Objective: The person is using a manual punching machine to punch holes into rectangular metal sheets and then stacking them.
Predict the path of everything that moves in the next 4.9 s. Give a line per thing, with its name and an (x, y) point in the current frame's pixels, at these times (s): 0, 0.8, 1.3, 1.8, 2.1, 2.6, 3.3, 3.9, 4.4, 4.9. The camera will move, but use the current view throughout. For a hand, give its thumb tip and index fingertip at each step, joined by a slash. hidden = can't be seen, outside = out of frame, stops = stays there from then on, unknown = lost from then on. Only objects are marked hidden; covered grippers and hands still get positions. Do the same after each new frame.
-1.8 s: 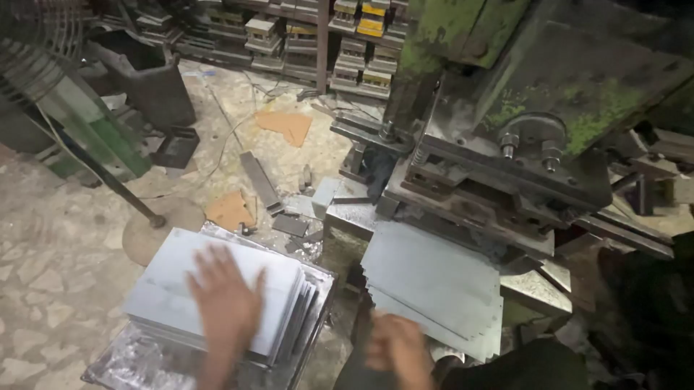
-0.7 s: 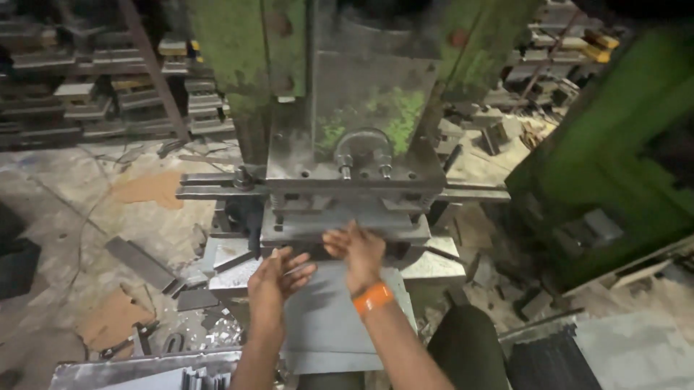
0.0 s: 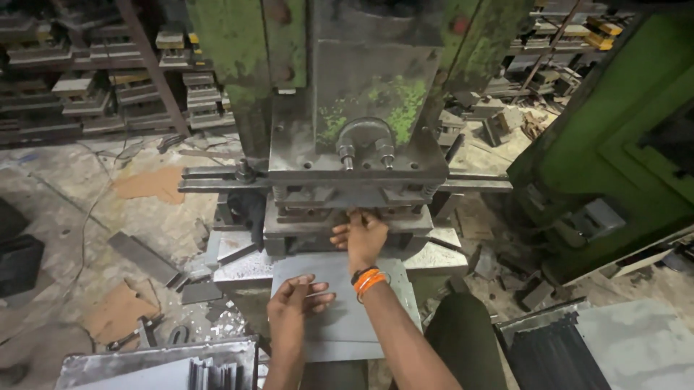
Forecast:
rectangular grey metal sheet: (351, 200) (344, 209) (346, 226) (335, 309) stops
rectangular grey metal sheet: (136, 378) (136, 378) (136, 378) outside outside (213, 359) (350, 243) (350, 204) (350, 207) (340, 215)
left hand: (304, 283)/(313, 279) (297, 285)/(305, 279) (224, 285)/(231, 280) (218, 361)/(159, 356) outside outside (277, 261)/(280, 254) (306, 302)/(313, 302) (303, 296)/(312, 295) (305, 299)/(314, 295)
right hand: (354, 211)/(347, 218) (352, 220)/(344, 220) (366, 225)/(361, 228) outside outside (315, 331)/(306, 320) (371, 268)/(376, 279) (364, 205)/(355, 218) (357, 214)/(348, 225) (350, 217)/(342, 227)

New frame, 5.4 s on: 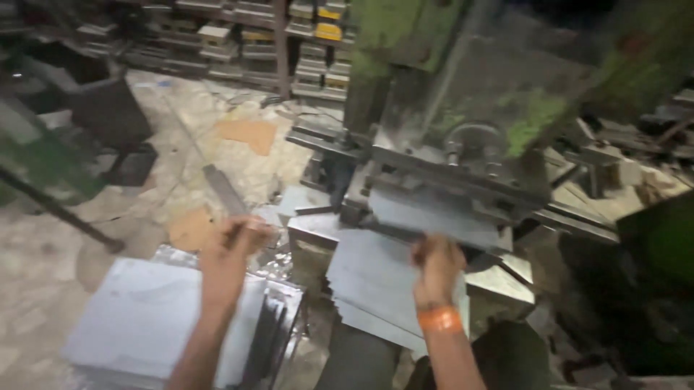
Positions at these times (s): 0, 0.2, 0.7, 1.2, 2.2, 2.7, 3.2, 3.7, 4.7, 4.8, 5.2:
rectangular grey metal sheet: (436, 217) (399, 259) (399, 280) (399, 280) (399, 280) (399, 280) (399, 280) (399, 280) hidden hidden hidden
rectangular grey metal sheet: (163, 323) (163, 323) (284, 309) (422, 239) (440, 192) (430, 193) (420, 195) (408, 247) (400, 293) stops
rectangular grey metal sheet: hidden hidden (166, 302) (166, 302) (166, 302) (166, 302) (166, 302) (166, 302) (244, 301) (273, 287) (376, 266)
left hand: (255, 224)/(260, 223) (151, 249)/(115, 228) (248, 282)/(201, 258) (354, 236)/(356, 224) (379, 274)/(390, 277) (368, 261)/(379, 262) (365, 262)/(372, 263) (344, 256)/(350, 257) (245, 277)/(200, 261) (239, 272)/(193, 258) (322, 266)/(315, 238)
right hand: (439, 238)/(425, 238) (416, 298)/(407, 324) (340, 327)/(350, 310) (429, 291)/(428, 288) (432, 206)/(423, 207) (425, 204)/(416, 210) (422, 207)/(415, 205) (411, 282)/(407, 287) (320, 298)/(311, 287) (345, 283)/(339, 278) (407, 315)/(397, 321)

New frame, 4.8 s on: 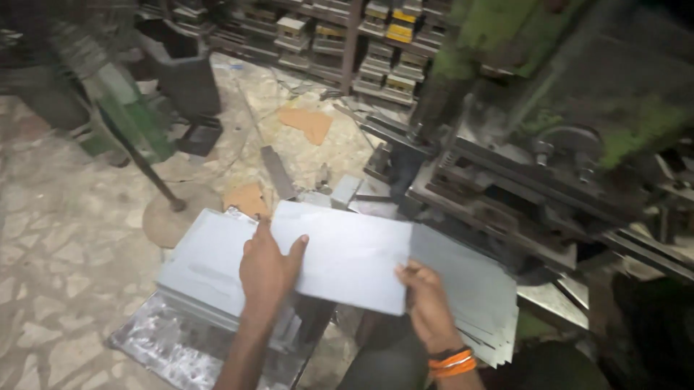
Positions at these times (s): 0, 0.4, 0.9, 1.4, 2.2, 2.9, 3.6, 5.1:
rectangular grey metal sheet: (342, 258) (458, 257) (516, 247) (511, 197) (531, 197) (514, 202) (505, 205) (490, 279)
rectangular grey metal sheet: (211, 260) (211, 260) (211, 260) (211, 260) (211, 260) (211, 260) (211, 260) (390, 272)
left hand: (303, 242)/(264, 221) (381, 252)/(377, 225) (418, 235)/(419, 227) (418, 275)/(426, 275) (422, 280)/(430, 281) (417, 276)/(424, 277) (270, 196)/(278, 195) (325, 272)/(326, 251)
right hand: (399, 273)/(394, 267) (461, 314)/(449, 318) (483, 287)/(484, 295) (483, 216)/(474, 211) (492, 214)/(481, 218) (486, 217)/(471, 221) (476, 253)/(463, 249) (463, 316)/(455, 304)

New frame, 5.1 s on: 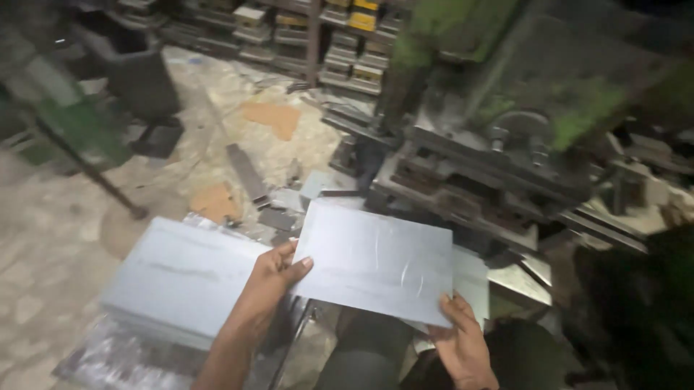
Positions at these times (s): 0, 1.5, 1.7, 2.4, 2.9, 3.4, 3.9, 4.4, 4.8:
rectangular grey metal sheet: (374, 263) (450, 220) (469, 234) (470, 217) (476, 195) (487, 192) (479, 193) (473, 198) (478, 211)
left hand: (308, 266)/(309, 245) (370, 280)/(372, 266) (370, 286)/(372, 275) (392, 239)/(391, 221) (405, 283)/(411, 270) (407, 282)/(414, 272) (405, 282)/(411, 273) (406, 274)/(411, 267) (388, 257)/(392, 247)
right hand: (446, 302)/(438, 291) (456, 250)/(461, 242) (458, 267)/(461, 273) (460, 236)/(456, 242) (468, 211)/(464, 209) (469, 205)/(458, 214) (464, 210)/(452, 213) (462, 213)/(450, 215) (474, 231)/(468, 228)

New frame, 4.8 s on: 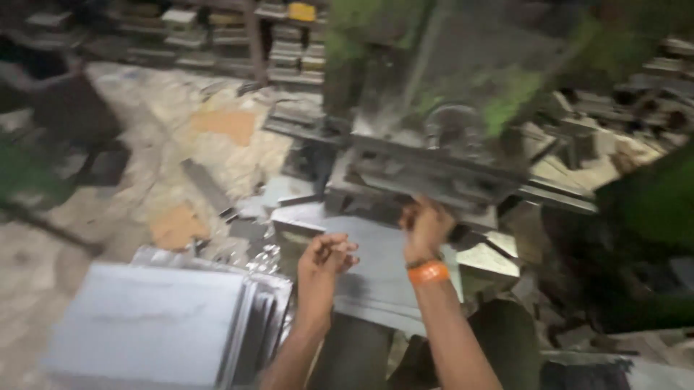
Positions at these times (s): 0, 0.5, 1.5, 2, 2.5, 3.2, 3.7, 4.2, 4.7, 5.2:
rectangular grey metal sheet: (418, 184) (379, 270) stops
rectangular grey metal sheet: (146, 322) (146, 322) (118, 353) (149, 342) (132, 339) (149, 343) (121, 350) (210, 307) (406, 234) (409, 174)
left hand: (341, 251)/(343, 239) (151, 276)/(92, 260) (170, 296)/(113, 296) (110, 308)/(93, 314) (76, 297)/(68, 306) (99, 301)/(78, 300) (69, 300)/(22, 297) (126, 270)/(132, 272) (315, 228)/(334, 230) (336, 263)/(352, 260)
right hand: (423, 201)/(417, 199) (363, 284)/(357, 302) (247, 332)/(248, 328) (247, 327)/(247, 326) (251, 319)/(254, 327) (265, 285)/(260, 279) (252, 274)/(256, 277) (308, 360)/(297, 336) (410, 268)/(403, 275) (406, 179)/(398, 186)

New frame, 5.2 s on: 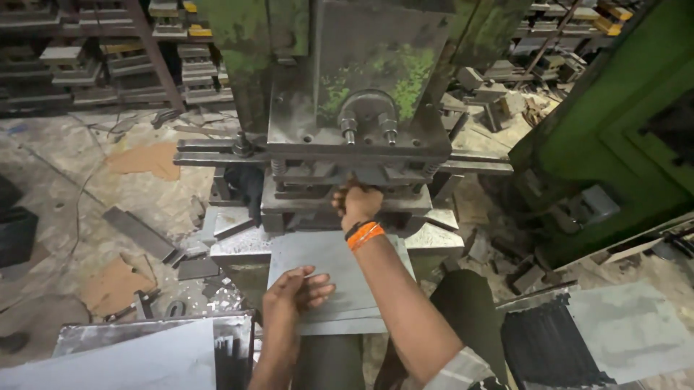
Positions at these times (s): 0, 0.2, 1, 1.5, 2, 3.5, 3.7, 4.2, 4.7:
rectangular grey metal sheet: (349, 175) (353, 177) (341, 175) (336, 181) (317, 217) (331, 283) stops
rectangular grey metal sheet: (119, 362) (119, 362) (119, 362) (119, 362) (119, 362) (347, 229) (347, 213) (350, 182) (353, 182)
left hand: (296, 276)/(313, 269) (312, 270)/(325, 267) (315, 267)/(326, 266) (321, 263)/(329, 262) (291, 265)/(297, 261) (288, 239)/(289, 227) (289, 235)/(296, 228) (319, 273)/(320, 262) (324, 272)/(324, 262)
right hand: (353, 179)/(347, 188) (360, 182)/(352, 189) (355, 189)/(348, 201) (350, 190)/(348, 201) (369, 229)/(364, 242) (353, 261)/(344, 258) (363, 242)/(364, 247) (355, 183)/(350, 190) (358, 191)/(351, 203)

